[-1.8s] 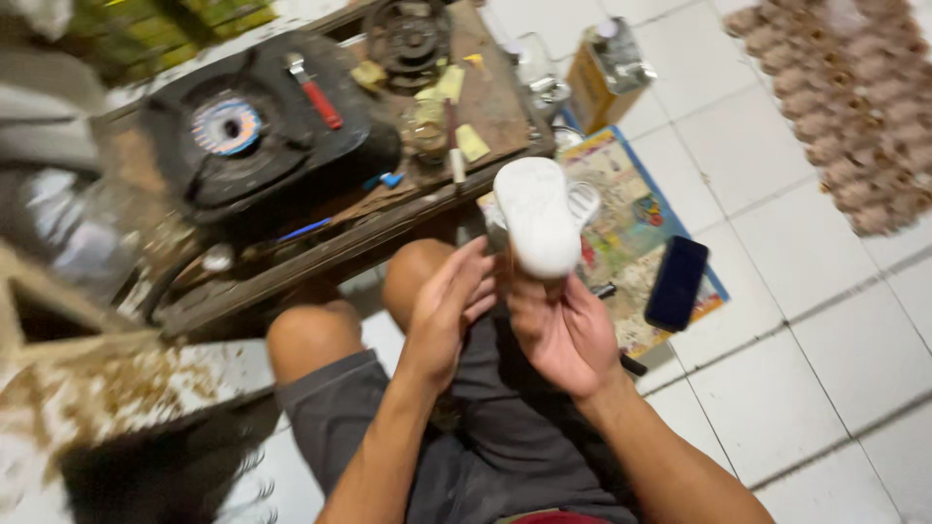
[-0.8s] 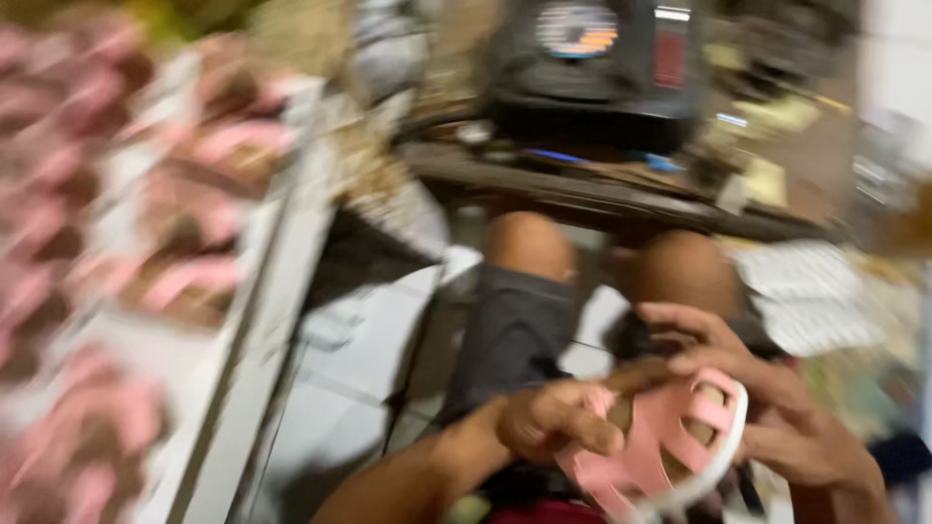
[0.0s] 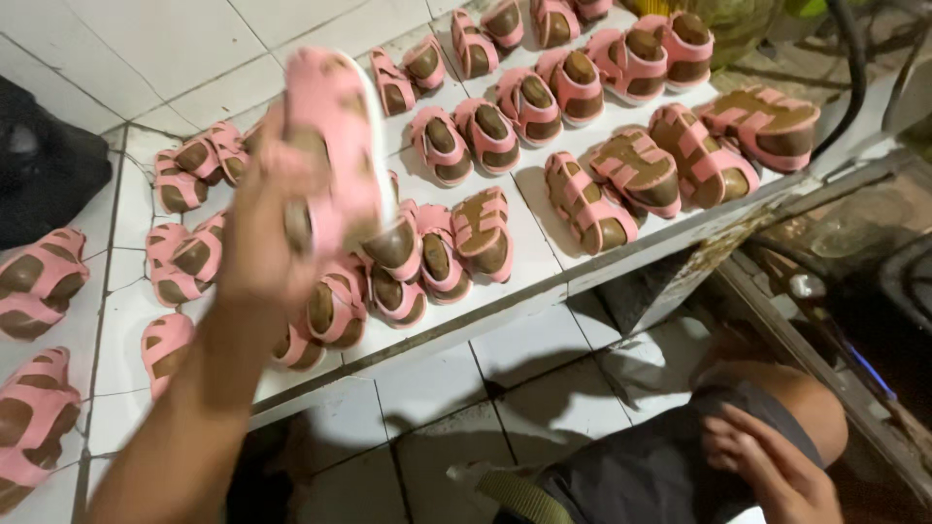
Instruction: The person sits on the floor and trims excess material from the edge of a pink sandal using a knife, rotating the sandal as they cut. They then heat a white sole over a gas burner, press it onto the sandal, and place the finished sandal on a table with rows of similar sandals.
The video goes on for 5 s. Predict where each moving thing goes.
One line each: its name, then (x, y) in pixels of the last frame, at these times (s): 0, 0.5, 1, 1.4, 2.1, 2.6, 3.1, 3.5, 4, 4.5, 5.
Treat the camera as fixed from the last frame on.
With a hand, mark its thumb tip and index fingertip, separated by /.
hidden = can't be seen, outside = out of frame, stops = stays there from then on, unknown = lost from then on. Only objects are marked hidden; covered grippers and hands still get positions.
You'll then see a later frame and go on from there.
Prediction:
pink sandal with white sole: (335, 153) (388, 137) (382, 146) (382, 146) (382, 146) (382, 146) (382, 146) (382, 146) (382, 146) (372, 149) (472, 36)
pink sandal on shoe last: hidden (322, 209) (309, 205) (267, 137) (290, 124) (310, 221) stops
pink sandal with braided strap on shoe last: hidden (372, 187) (372, 187) (372, 187) (372, 187) (372, 187) (321, 143) (322, 160) (310, 146) (227, 137) (299, 151)
left hand: (292, 173)/(306, 132) (375, 113)/(351, 106) (320, 172)/(280, 163) (253, 119)/(247, 86) (291, 115)/(275, 88) (354, 132)/(333, 125) (299, 124)/(312, 101) (297, 127)/(300, 135) (281, 119)/(292, 124) (197, 116)/(224, 91) (296, 131)/(319, 116)
right hand: (748, 439)/(732, 415) (823, 470)/(800, 461) (823, 468)/(799, 452) (818, 460)/(800, 459) (674, 440)/(659, 421) (742, 448)/(729, 436) (755, 462)/(743, 446) (750, 456)/(737, 444) (683, 367)/(682, 329) (378, 199)/(372, 122) (472, 81)/(485, 40)

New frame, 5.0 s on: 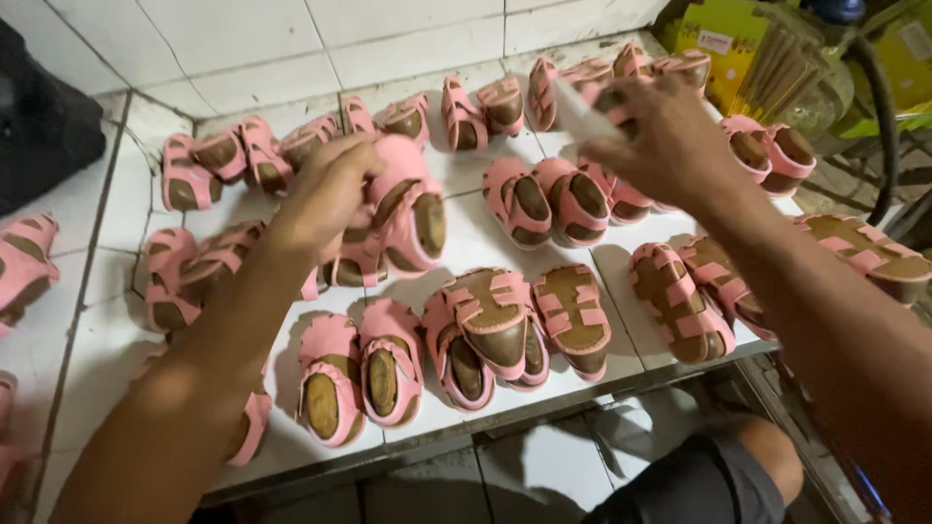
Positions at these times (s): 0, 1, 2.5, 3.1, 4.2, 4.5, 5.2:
pink sandal with white sole: (600, 109) (608, 156) hidden hidden hidden hidden hidden
pink sandal with braided strap on shoe last: (405, 201) (373, 231) (720, 131) outside outside outside outside
pink sandal with white sole: (517, 201) (450, 178) (537, 232) hidden hidden hidden hidden
left hand: (375, 161)/(397, 146) (379, 211)/(360, 205) (672, 49)/(650, 10) outside outside outside outside
right hand: (582, 151)/(598, 110) (455, 214)/(441, 153) (764, 277)/(744, 129) outside outside outside outside

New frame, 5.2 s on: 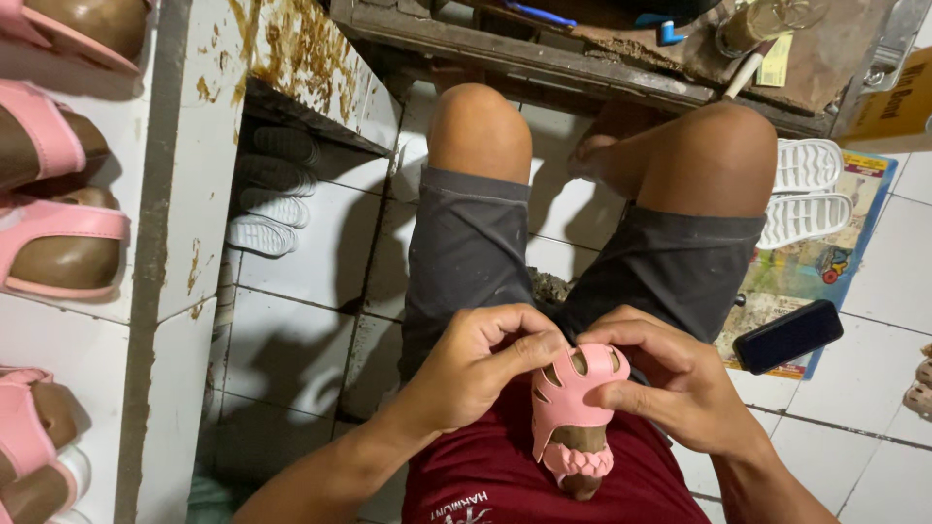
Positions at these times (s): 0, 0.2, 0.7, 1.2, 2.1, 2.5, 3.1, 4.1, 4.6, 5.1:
pink sandal with braided strap on shoe last: (575, 410) (580, 419) (588, 445) (656, 323) (769, 158) (739, 121) (722, 82) (710, 78) outside outside
white rubber sole: hidden hidden hidden hidden (413, 153) (416, 163) outside outside outside outside
left hand: (551, 342)/(562, 353) (560, 355)/(573, 361) (580, 416)/(610, 416) (689, 406)/(713, 334) (427, 166)/(417, 157) (403, 154)/(409, 143) outside outside outside outside
right hand: (602, 400)/(586, 347) (606, 409)/(592, 358) (621, 462)/(596, 378) (670, 323)/(623, 271) (785, 59)/(698, 63) (811, 69)/(725, 66) (805, 17)/(716, 4) (774, 32)/(716, 15) outside outside

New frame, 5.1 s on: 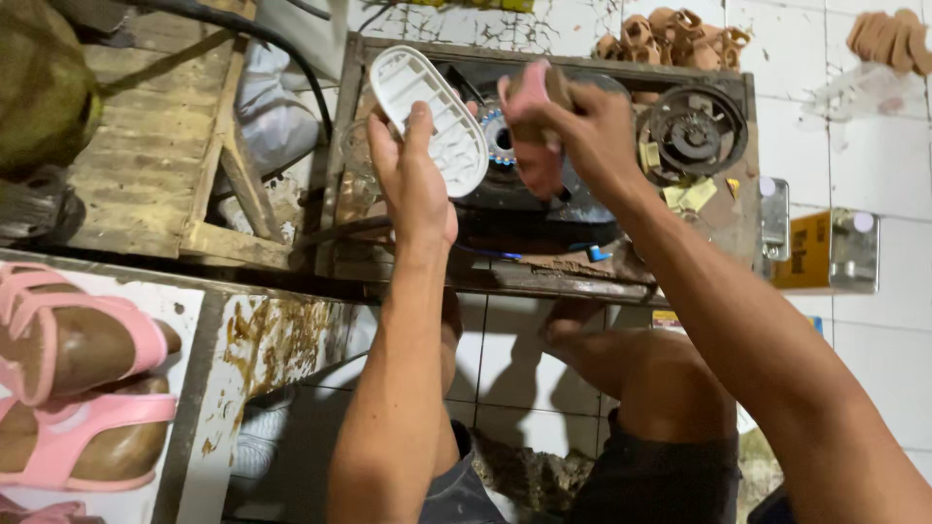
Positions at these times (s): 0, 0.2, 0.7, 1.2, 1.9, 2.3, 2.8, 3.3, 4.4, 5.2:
pink sandal with braided strap on shoe last: (534, 124) (487, 63) (469, 71) (514, 123) (683, 390) (617, 458) (603, 483) outside outside outside
white rubber sole: (428, 121) (406, 129) (397, 136) (394, 136) (544, 369) (567, 461) (563, 460) (569, 498) (559, 519) outside
left hand: (417, 104)/(410, 83) (395, 106)/(382, 83) (378, 109)/(369, 93) (349, 105)/(358, 87) (491, 325)/(540, 288) (536, 443)/(555, 371) (544, 471)/(562, 402) outside/(565, 453) outside/(564, 488) outside
right hand: (535, 112)/(535, 109) (474, 57)/(493, 23) (449, 65)/(471, 46) (482, 100)/(511, 94) (741, 369)/(658, 333) (599, 506)/(656, 418) outside/(640, 439) outside/(645, 521) outside outside

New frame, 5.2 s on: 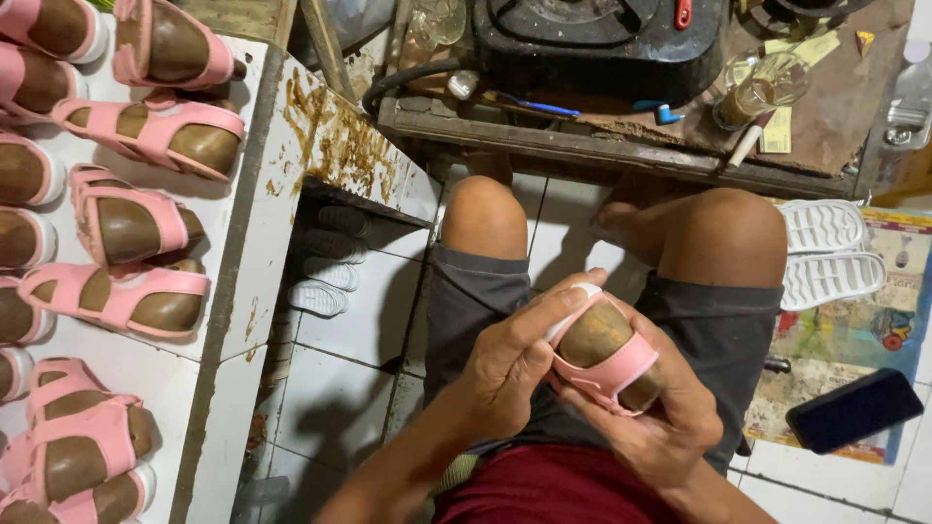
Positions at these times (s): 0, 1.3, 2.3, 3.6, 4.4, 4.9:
pink sandal with braided strap on shoe last: (603, 354) (607, 456) (593, 455) (589, 275) (633, 219) (616, 298)
white rubber sole: (571, 313) (601, 393) (573, 413) (616, 262) (623, 235) (636, 362)
left hand: (544, 341)/(581, 293) (562, 408)/(595, 402) (585, 472)/(584, 412) (593, 281)/(574, 200) (645, 240)/(641, 183) (665, 357)/(667, 307)
right hand: (562, 382)/(628, 310) (620, 451)/(645, 396) (595, 458)/(635, 375) (585, 362)/(607, 301) (656, 246)/(681, 219) (673, 331)/(608, 318)

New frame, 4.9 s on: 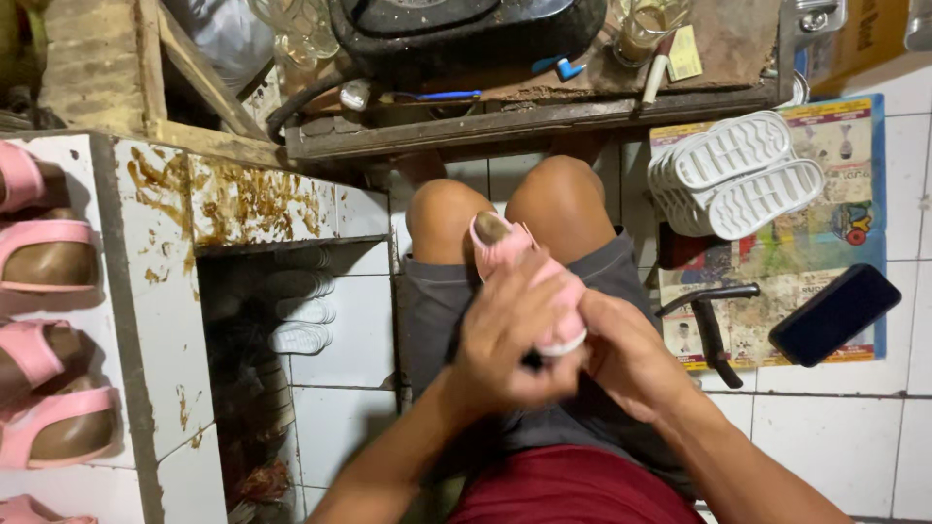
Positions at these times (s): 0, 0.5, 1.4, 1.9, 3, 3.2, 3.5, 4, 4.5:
pink sandal with braided strap on shoe last: (527, 284) (508, 351) (517, 372) (520, 355) (532, 337) (528, 335) (515, 326) stops
white rubber sole: (561, 344) (540, 321) (540, 341) (527, 315) (566, 323) (562, 324) (546, 315) (551, 322) (545, 310)
dark metal lasting pliers: (708, 323) (708, 323) (708, 323) (708, 323) (707, 308) (708, 311) (743, 360) (650, 278) (656, 314)
left hand: (580, 335)/(555, 291) (476, 339)/(496, 274) (539, 394)/(520, 318) (568, 380)/(523, 295) (512, 325)/(523, 268) (488, 306)/(518, 261) (470, 292)/(499, 256) (510, 317)/(526, 276) (503, 303)/(529, 267)
right hand: (595, 299)/(540, 298) (568, 377)/(564, 288) (578, 358)/(564, 311) (557, 418)/(563, 321) (683, 307)/(706, 265) (697, 324)/(703, 282) (709, 320)/(713, 295) (599, 293)/(572, 283) (599, 339)/(579, 317)

